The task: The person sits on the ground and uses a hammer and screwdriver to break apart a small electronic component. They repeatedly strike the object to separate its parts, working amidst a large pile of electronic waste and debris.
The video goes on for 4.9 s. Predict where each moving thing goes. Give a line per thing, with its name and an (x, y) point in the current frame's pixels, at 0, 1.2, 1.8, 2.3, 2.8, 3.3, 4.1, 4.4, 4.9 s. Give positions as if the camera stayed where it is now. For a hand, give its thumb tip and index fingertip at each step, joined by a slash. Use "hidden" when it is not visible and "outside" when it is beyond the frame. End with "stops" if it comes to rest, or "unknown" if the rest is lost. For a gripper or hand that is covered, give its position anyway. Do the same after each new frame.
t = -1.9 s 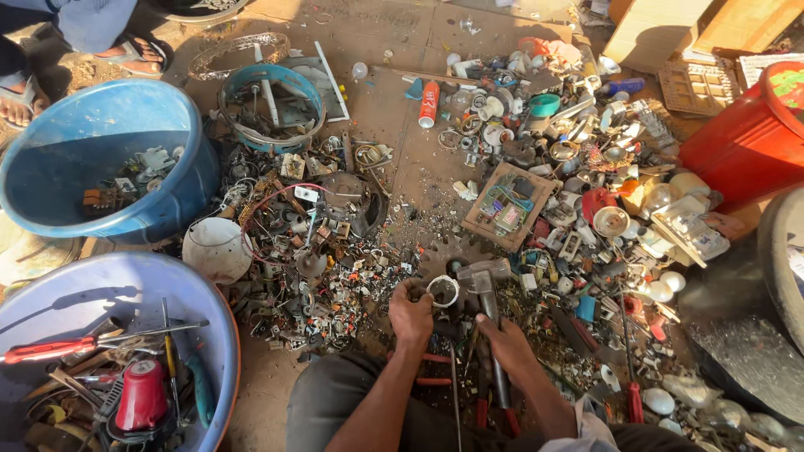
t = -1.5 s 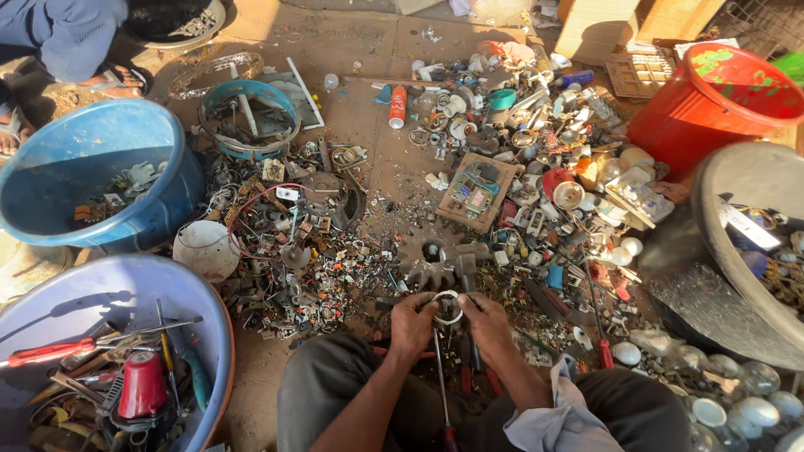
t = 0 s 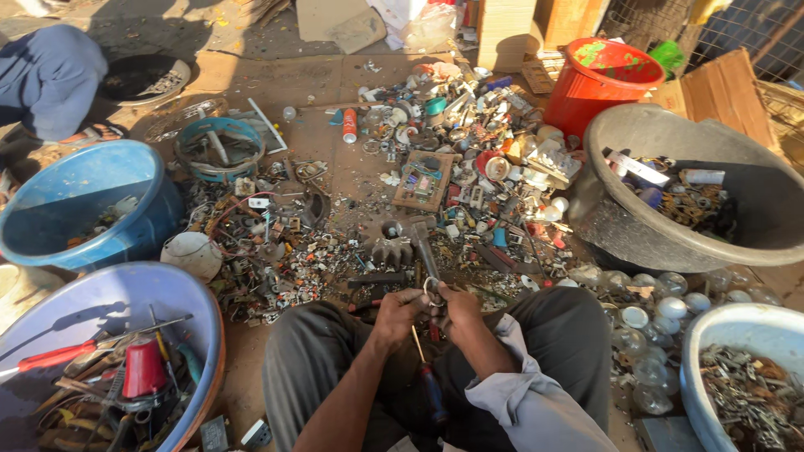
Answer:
white ring-shaped part: (433, 291) (422, 291) (420, 280) (412, 267) (427, 269) hidden hidden hidden hidden
left hand: (428, 298)/(435, 300) (409, 287)/(414, 281) (411, 274)/(410, 272) (406, 270)/(408, 272) (408, 270)/(407, 273) (389, 256)/(387, 269) (399, 255)/(395, 258) (443, 285)/(435, 248) (408, 261)/(419, 262)
right hand: (442, 281)/(436, 287) (428, 273)/(424, 283) (434, 268)/(431, 275) (414, 281)/(412, 280) (435, 267)/(432, 270) (503, 226)/(502, 226) (485, 203)/(482, 206) (444, 273)/(442, 279) (461, 257)/(456, 257)

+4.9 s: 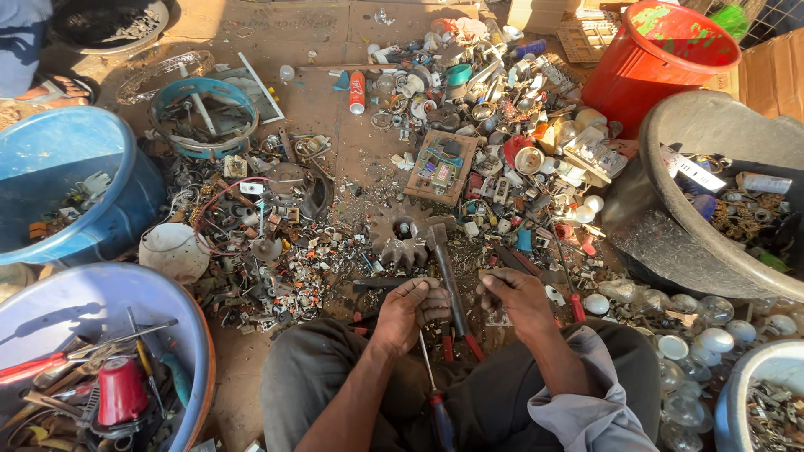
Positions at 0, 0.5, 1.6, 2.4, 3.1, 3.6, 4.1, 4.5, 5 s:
left hand: (424, 284)/(437, 285) (422, 283)/(435, 285) (363, 254)/(347, 245) (425, 275)/(433, 272) (394, 253)/(400, 255) (389, 248)/(395, 251) (287, 227)/(293, 227) (271, 222)/(269, 216) (276, 200)/(272, 198)
right hand: (487, 280)/(480, 279) (456, 306)/(453, 304) (473, 258)/(459, 253) (444, 285)/(443, 281) (433, 262)/(438, 243) (425, 264)/(426, 269) (420, 271)/(423, 262) (407, 292)/(406, 285) (401, 301)/(400, 293)

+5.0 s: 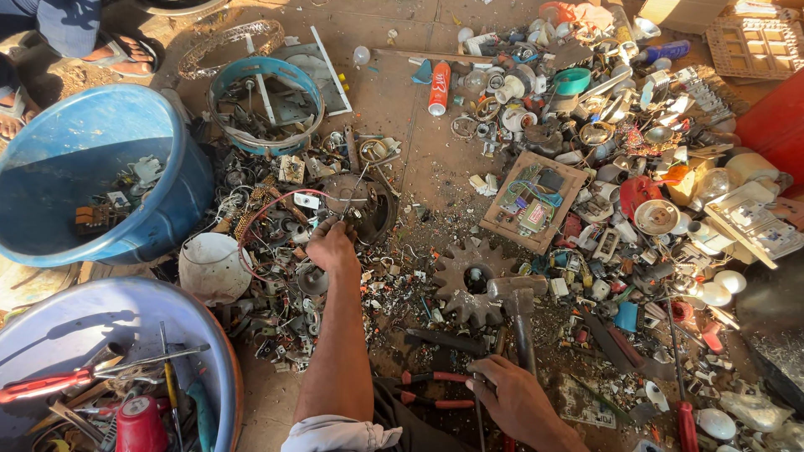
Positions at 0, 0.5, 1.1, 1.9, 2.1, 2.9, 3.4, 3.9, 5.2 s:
thin metal wire piece: hidden (324, 223) (504, 368) (538, 396) (534, 399) hidden hidden hidden hidden
left hand: (342, 222)/(338, 218) (344, 224)/(339, 220) (481, 375)/(480, 364) (513, 435)/(516, 424) (513, 438)/(516, 432) (453, 396)/(464, 387) outside/(528, 438) outside/(517, 449) outside/(502, 441)
right hand: (471, 383)/(470, 368) (474, 370)/(473, 361) (510, 381)/(514, 380) (521, 431)/(518, 417) (520, 430)/(520, 426) outside outside/(535, 443) outside outside

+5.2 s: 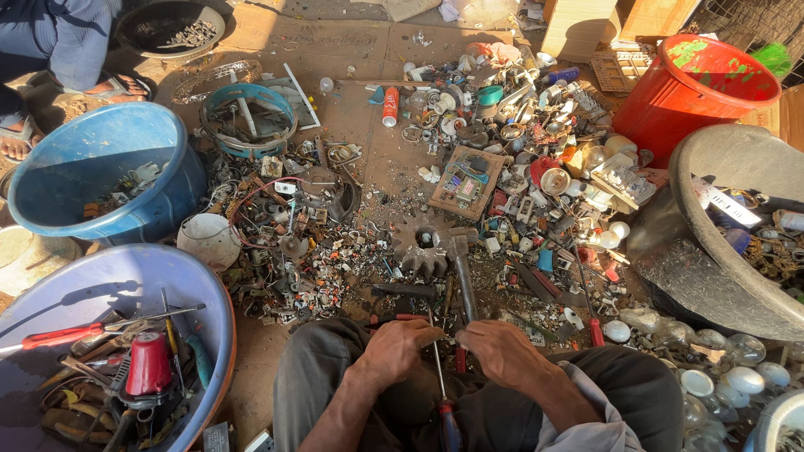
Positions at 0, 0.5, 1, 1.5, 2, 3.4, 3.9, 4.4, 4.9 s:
small dark electronic component: hidden hidden hidden hidden hidden (512, 272) (509, 274) (468, 271) (444, 278)
left hand: (415, 348)/(439, 330) (441, 341)/(453, 339) (435, 340)/(449, 332) (441, 328)/(448, 328) (438, 315)/(436, 319) (416, 292)/(411, 287) (430, 286)/(424, 282) (441, 282)/(443, 274) (438, 279)/(438, 274)
right hand: (471, 345)/(462, 340) (460, 352)/(452, 351) (459, 349)/(451, 343) (452, 338)/(451, 333) (442, 340)/(452, 321) (514, 280)/(519, 271) (502, 283)/(510, 273) (465, 280)/(469, 269) (447, 293)/(448, 277)

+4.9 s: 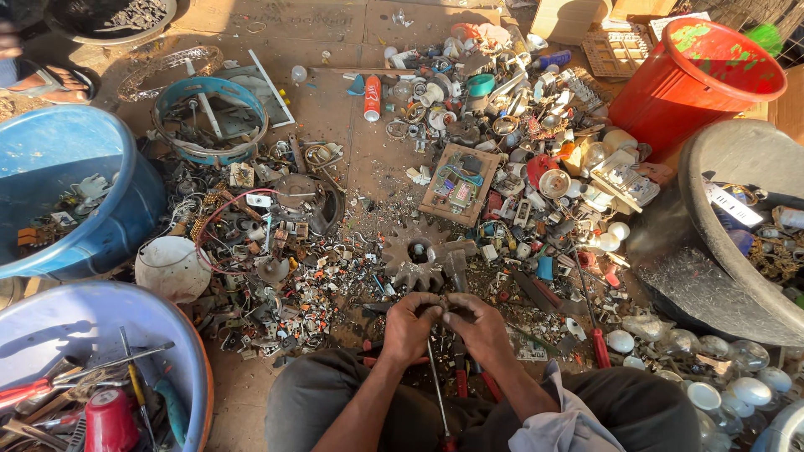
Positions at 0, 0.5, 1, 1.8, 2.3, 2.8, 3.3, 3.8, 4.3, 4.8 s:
steel-headed hammer: (461, 282) (461, 282) (461, 282) (456, 295) (448, 297) (456, 296) (460, 293) (457, 296) (466, 302) (472, 306)
small dark electronic component: (443, 305) (435, 281) (427, 282) (416, 279) (414, 278) (413, 283) (410, 277) (408, 280) (379, 281) (402, 294)
left hand: (438, 310)/(437, 302) (426, 293)/(417, 272) (415, 287)/(405, 262) (417, 288)/(408, 275) (417, 288)/(409, 273) (415, 288)/(406, 274) (414, 293)/(404, 278) (414, 292)/(402, 279) (389, 282)/(379, 285) (413, 299)/(402, 285)
right hand: (447, 320)/(448, 302) (455, 303)/(450, 291) (449, 308)/(449, 297) (452, 304)/(445, 318) (450, 309)/(452, 318) (455, 305)/(457, 312) (463, 304)/(458, 315) (456, 308)/(460, 307) (457, 308)/(457, 329) (467, 331)/(483, 327)

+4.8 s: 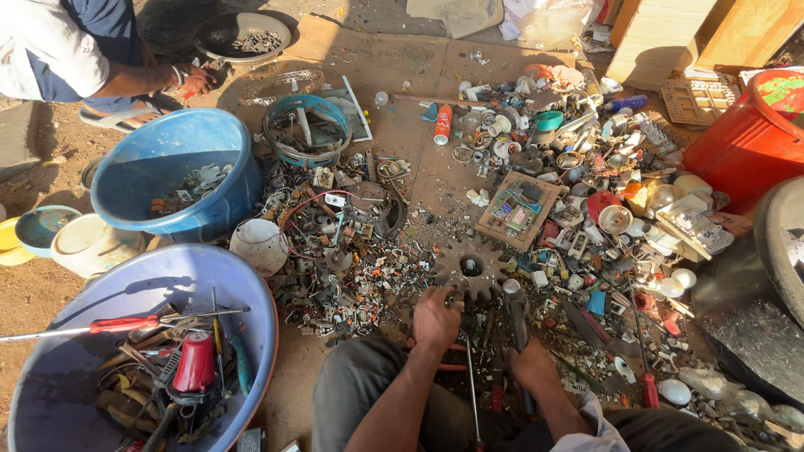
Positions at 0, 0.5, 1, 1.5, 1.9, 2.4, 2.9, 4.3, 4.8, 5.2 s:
steel-headed hammer: (519, 326) (517, 330) (511, 334) (512, 327) (503, 332) (511, 328) (511, 335) (517, 331) (555, 318) (532, 313)
small dark electronic component: (452, 298) (476, 303) hidden hidden hidden hidden hidden (462, 288) (463, 279) hidden
left hand: (462, 304)/(453, 290) (476, 323)/(472, 309) (483, 334)/(475, 323) (497, 189)/(485, 142) (525, 181)/(517, 176) (479, 367)/(473, 353) (477, 376)/(471, 361) (471, 302)/(455, 281) (461, 296)/(463, 279) (442, 303)/(439, 301)
right hand: (511, 349)/(528, 349) (504, 354)/(522, 355) (495, 364)/(505, 360) (488, 361)/(505, 368) (487, 362)/(501, 368) (490, 365)/(504, 373) (493, 380)/(507, 367) (516, 333)/(507, 341) (546, 333)/(531, 327) (526, 331)/(528, 318)

